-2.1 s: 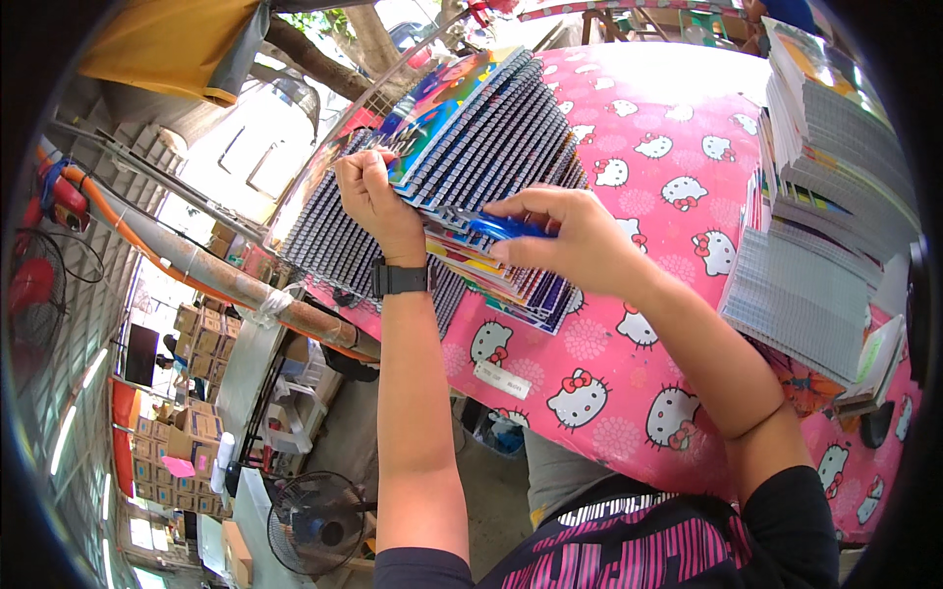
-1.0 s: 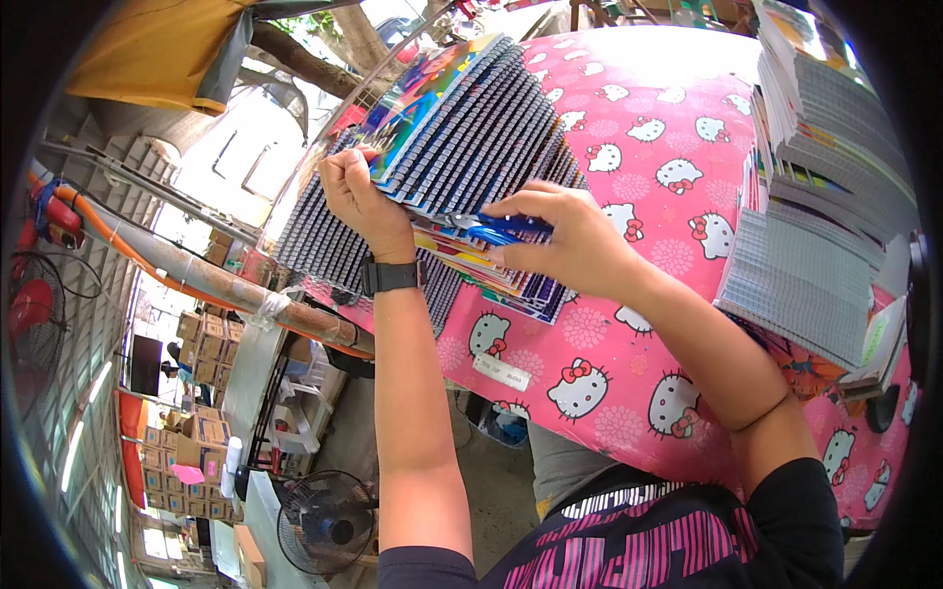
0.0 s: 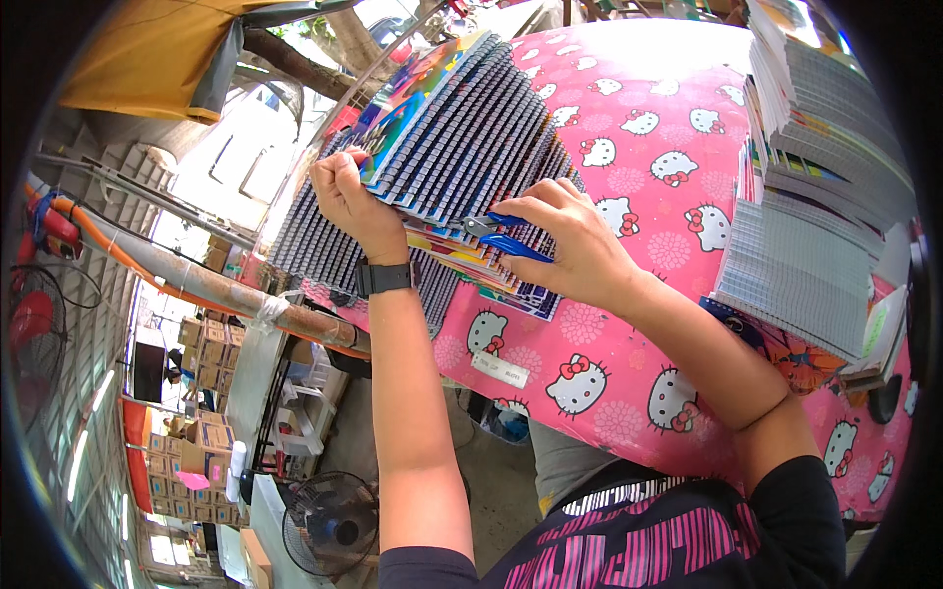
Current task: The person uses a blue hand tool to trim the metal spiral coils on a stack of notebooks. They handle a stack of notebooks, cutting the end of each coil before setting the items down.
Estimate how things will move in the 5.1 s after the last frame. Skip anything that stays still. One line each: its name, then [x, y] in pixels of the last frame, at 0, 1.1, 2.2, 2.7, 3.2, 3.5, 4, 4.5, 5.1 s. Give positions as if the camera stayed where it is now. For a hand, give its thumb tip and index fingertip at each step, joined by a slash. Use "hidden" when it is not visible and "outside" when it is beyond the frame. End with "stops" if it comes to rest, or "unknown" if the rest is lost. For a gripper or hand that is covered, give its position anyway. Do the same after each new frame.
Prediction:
blue-handled wire cutters: [497, 233] [512, 257] [528, 270] [519, 257] [525, 265] [525, 262] [533, 274] [544, 289] [534, 279]
right hand: [513, 255]/[503, 209] [508, 256]/[505, 259] [527, 264]/[518, 269] [529, 276]/[528, 240] [539, 288]/[536, 245] [540, 281]/[533, 256] [548, 300]/[539, 256] [539, 274]/[537, 293] [547, 301]/[537, 261]

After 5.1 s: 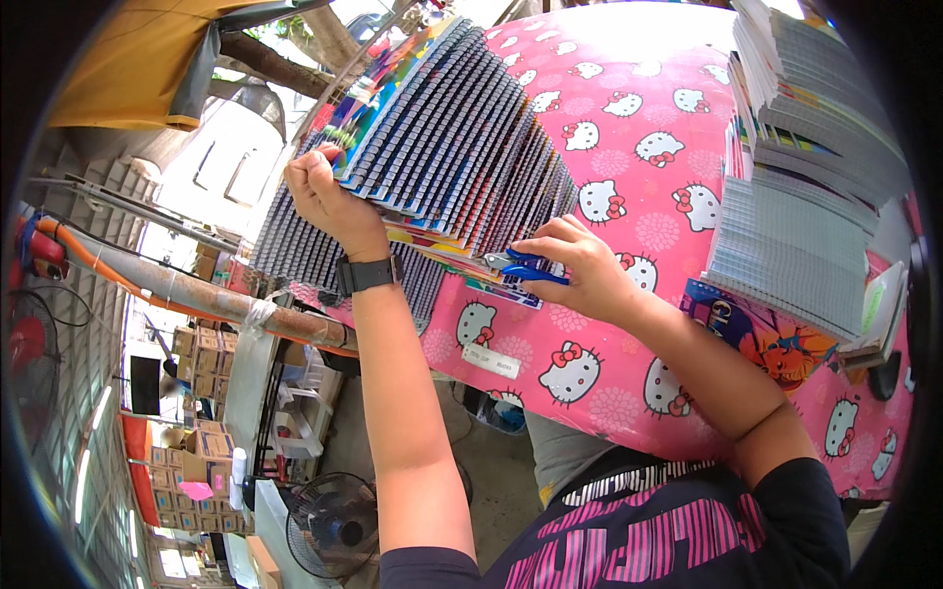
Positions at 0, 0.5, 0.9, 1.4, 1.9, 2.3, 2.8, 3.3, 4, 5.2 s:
blue-handled wire cutters: [520, 267] [523, 258] [529, 261] [535, 284] [526, 269] [529, 265] [534, 286] [530, 273] [533, 278] [540, 286]
right hand: [534, 289]/[522, 248] [535, 277]/[526, 248] [537, 287]/[531, 249] [532, 275]/[524, 283] [543, 292]/[529, 253] [543, 293]/[530, 246] [535, 274]/[526, 289] [541, 287]/[532, 268] [547, 292]/[534, 258] [559, 304]/[546, 266]

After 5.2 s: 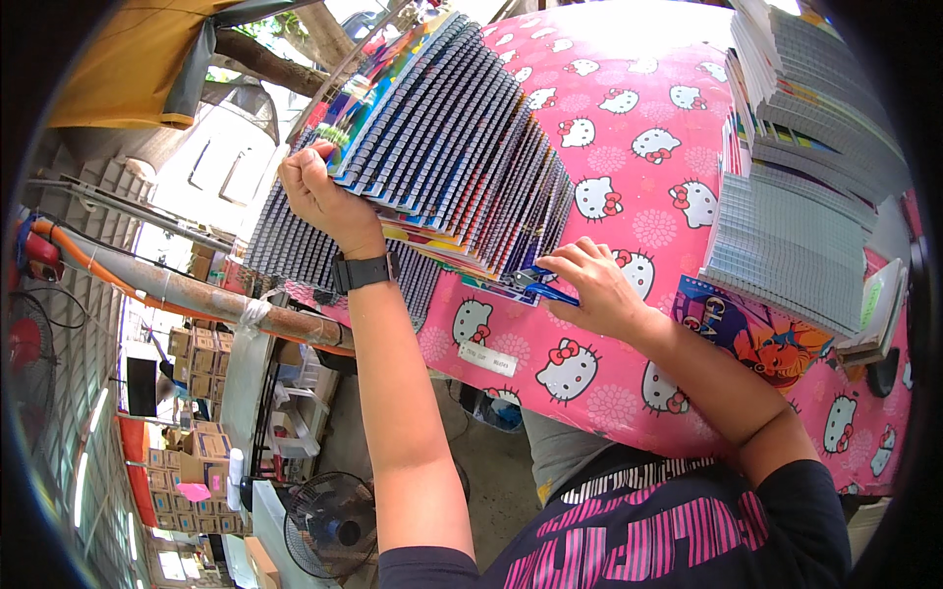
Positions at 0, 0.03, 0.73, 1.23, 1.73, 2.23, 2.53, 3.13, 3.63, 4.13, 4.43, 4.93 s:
right hand: [556, 301]/[543, 263] [556, 301]/[543, 263] [548, 302]/[546, 276] [559, 304]/[545, 271] [554, 301]/[544, 280] [558, 301]/[546, 274] [558, 300]/[545, 267] [560, 303]/[548, 268] [553, 300]/[545, 274] [559, 303]/[549, 269] [555, 300]/[549, 283] [564, 302]/[556, 271]

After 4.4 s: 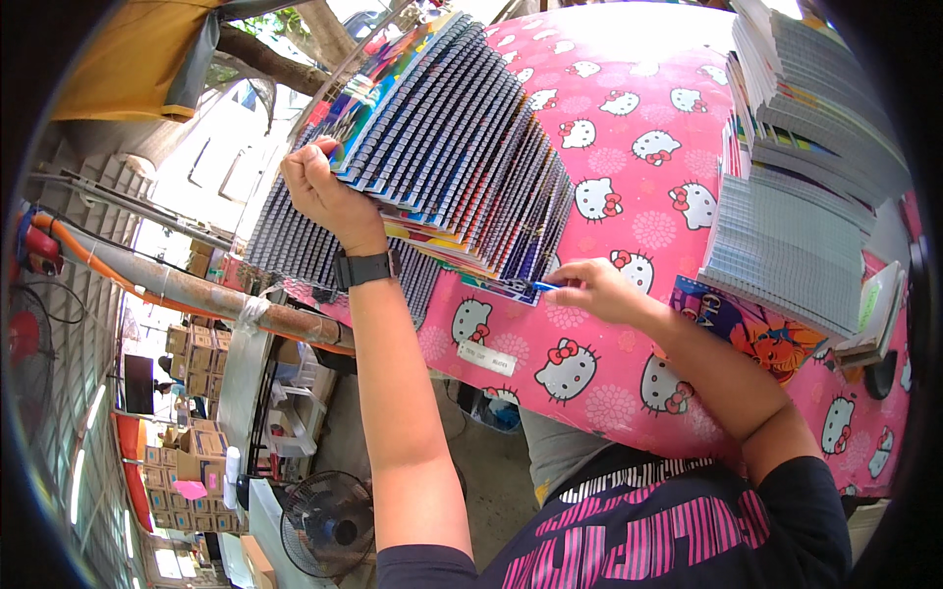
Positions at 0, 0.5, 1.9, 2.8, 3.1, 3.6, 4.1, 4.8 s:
blue-handled wire cutters: [544, 286] [550, 283] [570, 366] [567, 366] [569, 364] [567, 366] [564, 369] [571, 362]
stack of spiral notebooks with assorted colorful covers: [455, 147] [455, 147] [459, 156] [455, 171] [468, 159] [514, 91] [512, 81] [511, 78]
left hand: [303, 149]/[332, 152] [304, 148]/[333, 152] [512, 301]/[470, 283] [533, 312]/[484, 278] [545, 290]/[488, 270] [572, 204]/[517, 189] [553, 187]/[517, 176] outside
right hand: [555, 299]/[549, 282] [564, 302]/[557, 271] [572, 389]/[555, 342] [572, 389]/[551, 348] [575, 386]/[553, 345] [574, 388]/[551, 348] [568, 386]/[545, 354] [574, 379]/[552, 347]

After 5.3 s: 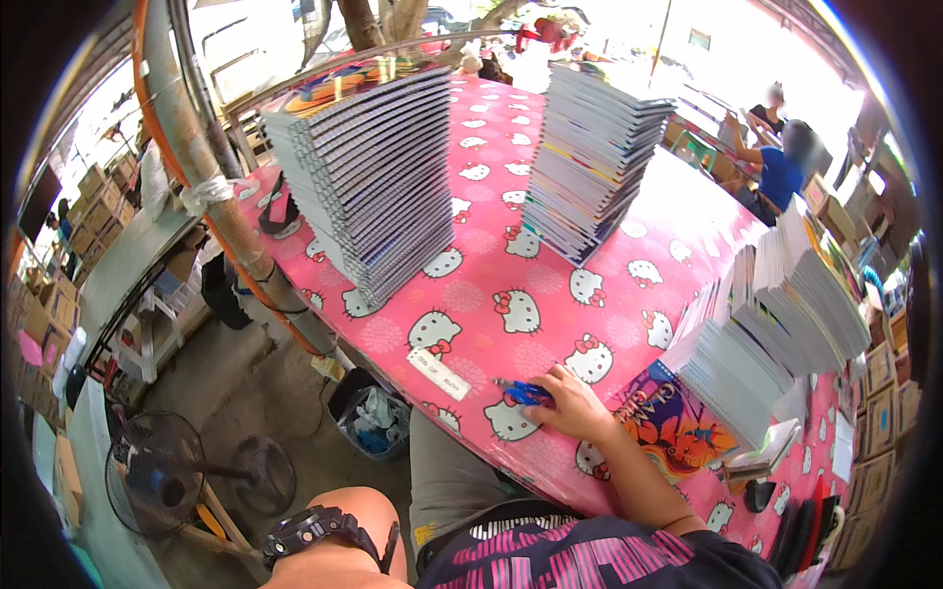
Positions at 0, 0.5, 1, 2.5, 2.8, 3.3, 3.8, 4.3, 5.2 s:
blue-handled wire cutters: [525, 393] [416, 171] [367, 140] [377, 174] [371, 173] [366, 179] [370, 181] [374, 189] [379, 207]
left hand: outside [314, 143]/[273, 120] [314, 131]/[305, 120] [293, 159]/[291, 150] [297, 164]/[313, 156] [297, 156]/[310, 170] stops
right hand: [528, 417]/[531, 383] [396, 201]/[408, 181] [366, 167]/[385, 136] [386, 195]/[400, 163] [378, 191]/[390, 163] [382, 199]/[391, 167] [381, 201]/[392, 180] [384, 213]/[396, 187] [389, 227]/[398, 202]

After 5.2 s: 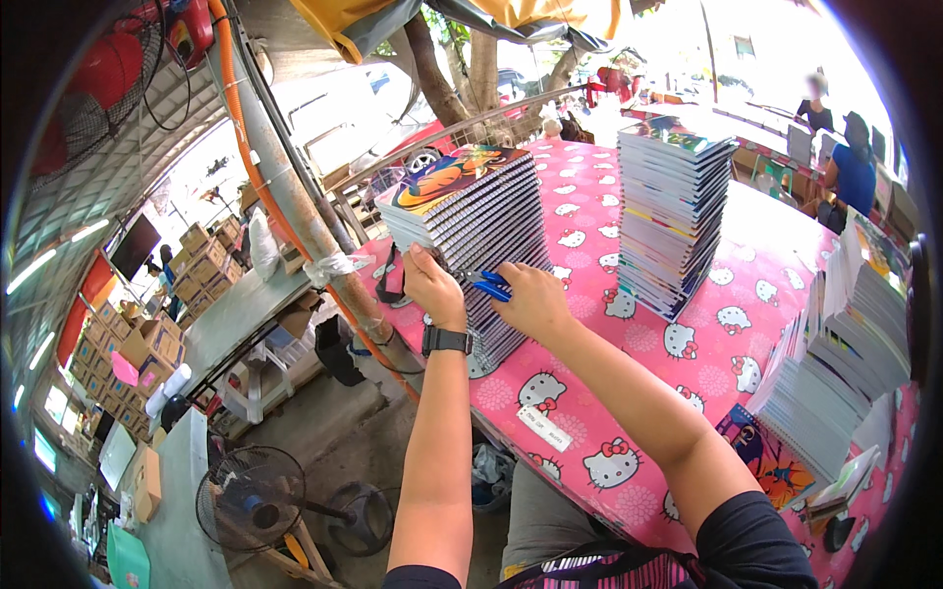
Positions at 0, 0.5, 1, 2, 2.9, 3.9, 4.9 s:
blue-handled wire cutters: [488, 284] [495, 291] [489, 294] [492, 301] [501, 304] [572, 356] [498, 309]
left hand: [414, 245]/[427, 254] [408, 251]/[423, 258] [413, 257]/[427, 267] [417, 267]/[429, 274] [410, 268]/[426, 271] [411, 403]/[413, 399] [460, 303]/[453, 296]
right hand: [498, 302]/[504, 280] [502, 309]/[509, 285] [499, 316]/[506, 292] [504, 320]/[512, 293] [511, 318]/[520, 301] [560, 368]/[566, 352] [510, 327]/[517, 308]

